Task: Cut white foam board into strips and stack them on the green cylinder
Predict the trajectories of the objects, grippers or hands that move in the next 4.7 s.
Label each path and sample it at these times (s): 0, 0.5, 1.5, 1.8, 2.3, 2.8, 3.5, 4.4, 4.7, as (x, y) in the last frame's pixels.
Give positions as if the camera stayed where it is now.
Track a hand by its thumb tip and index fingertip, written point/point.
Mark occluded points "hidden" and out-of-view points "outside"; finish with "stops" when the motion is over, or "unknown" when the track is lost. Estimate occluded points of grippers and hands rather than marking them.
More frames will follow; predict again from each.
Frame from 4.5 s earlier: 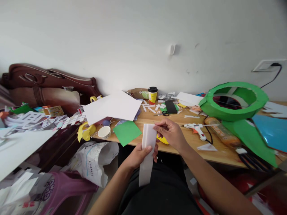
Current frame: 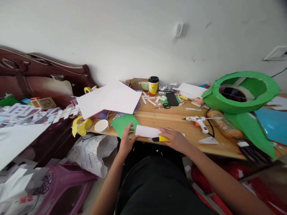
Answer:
yellow utility knife: (162, 139) (165, 140) (165, 142) (165, 142) (165, 143) (165, 142) (183, 155) (181, 144) (175, 144)
left hand: (139, 136)/(134, 124) (141, 139)/(141, 135) (140, 138)/(142, 137) (140, 138)/(142, 137) (141, 138)/(142, 137) (151, 141)/(157, 135) (153, 139)/(160, 136) (158, 138)/(161, 137) (157, 139)/(164, 135)
right hand: (164, 142)/(159, 137) (168, 141)/(162, 137) (168, 142)/(161, 137) (169, 142)/(161, 137) (169, 142)/(161, 137) (168, 142)/(161, 136) (180, 158)/(182, 148) (179, 152)/(181, 139) (176, 152)/(177, 139)

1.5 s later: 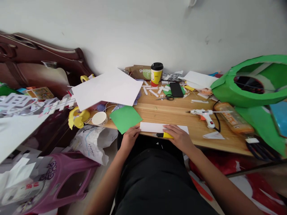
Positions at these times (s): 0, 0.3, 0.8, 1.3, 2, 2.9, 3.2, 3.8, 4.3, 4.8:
yellow utility knife: (166, 136) (166, 136) (166, 136) (166, 135) (185, 149) (183, 137) (177, 138) (179, 138) (171, 130) (171, 131)
left hand: (139, 132)/(142, 130) (140, 132)/(142, 130) (140, 132)/(142, 131) (151, 135)/(158, 129) (154, 133)/(161, 130) (158, 132)/(162, 130) (158, 133)/(165, 129) (159, 133)/(165, 129) (156, 132)/(160, 129) (142, 131)/(144, 129)
right hand: (169, 136)/(163, 131) (170, 136)/(162, 131) (170, 136)/(162, 131) (169, 136)/(162, 130) (181, 153)/(183, 142) (180, 147)/(183, 134) (177, 146)/(179, 133) (177, 141)/(178, 129) (169, 132)/(168, 127) (170, 133)/(168, 127)

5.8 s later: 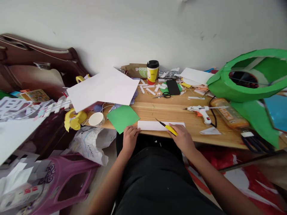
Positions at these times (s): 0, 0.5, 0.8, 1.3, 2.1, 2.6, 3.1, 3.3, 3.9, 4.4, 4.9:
yellow utility knife: (169, 128) (168, 130) (169, 129) (170, 129) (169, 129) (183, 134) (176, 138) (176, 137) (174, 136) (173, 135) (181, 142)
left hand: (140, 130)/(141, 130) (140, 130)/(141, 130) (141, 132)/(144, 128) (147, 131)/(145, 128) (162, 138)/(158, 128) (163, 136)/(168, 129) (161, 134)/(171, 129) stops
right hand: (169, 130)/(168, 125) (169, 132)/(167, 127) (169, 131)/(168, 126) (169, 131)/(168, 126) (169, 131)/(168, 126) (178, 136)/(180, 129) (175, 143)/(175, 130) (175, 142)/(175, 129) (173, 141)/(173, 130) (173, 141)/(174, 131) (178, 146)/(181, 137)

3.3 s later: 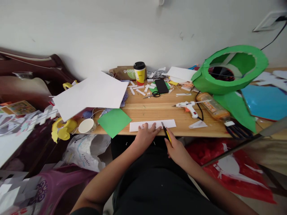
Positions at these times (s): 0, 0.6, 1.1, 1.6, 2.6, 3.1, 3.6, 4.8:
long white foam board strip: (152, 124) (152, 125) (152, 124) (151, 125) (152, 124) (152, 124) hidden (146, 125)
yellow utility knife: (167, 135) (165, 134) (165, 133) (171, 140) (165, 130) (165, 130) (165, 130) (166, 125)
right hand: (166, 140)/(165, 128) (165, 139)/(164, 129) (165, 139)/(165, 130) (169, 144)/(171, 134) (166, 135)/(166, 128) (166, 136)/(165, 129) (166, 136)/(165, 128) (166, 128)/(165, 124)

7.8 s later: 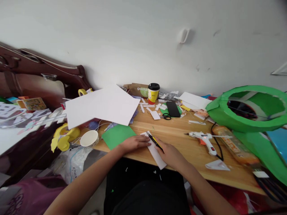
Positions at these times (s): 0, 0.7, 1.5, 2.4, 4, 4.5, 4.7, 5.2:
yellow utility knife: (156, 143) (156, 143) (163, 146) (161, 165) (154, 139) (154, 140) (155, 140) (160, 147)
left hand: (144, 145)/(151, 145) (143, 144)/(152, 144) (142, 140)/(149, 141) (142, 138)/(147, 138) unknown
right hand: (157, 146)/(154, 137) (157, 147)/(154, 137) (164, 150)/(163, 146) (160, 167)/(161, 162) (155, 141)/(153, 135) (156, 143)/(155, 137) (157, 145)/(155, 137) (162, 152)/(160, 143)

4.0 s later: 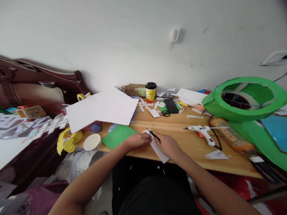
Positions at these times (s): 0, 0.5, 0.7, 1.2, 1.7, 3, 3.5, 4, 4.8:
long white foam board strip: hidden (156, 146) (156, 146) (156, 145) (158, 145) (158, 147) (157, 147) (156, 161) (177, 171)
yellow utility knife: (155, 136) (155, 136) (156, 137) (161, 142) (171, 152) (211, 191) (180, 143) (178, 141) (178, 141)
right hand: (156, 138)/(154, 132) (157, 140)/(156, 134) (158, 141)/(156, 134) (163, 148)/(161, 140) (173, 160)/(169, 150) (207, 190)/(199, 180) (184, 148)/(179, 138) (172, 164)/(162, 154) (181, 176)/(176, 164)

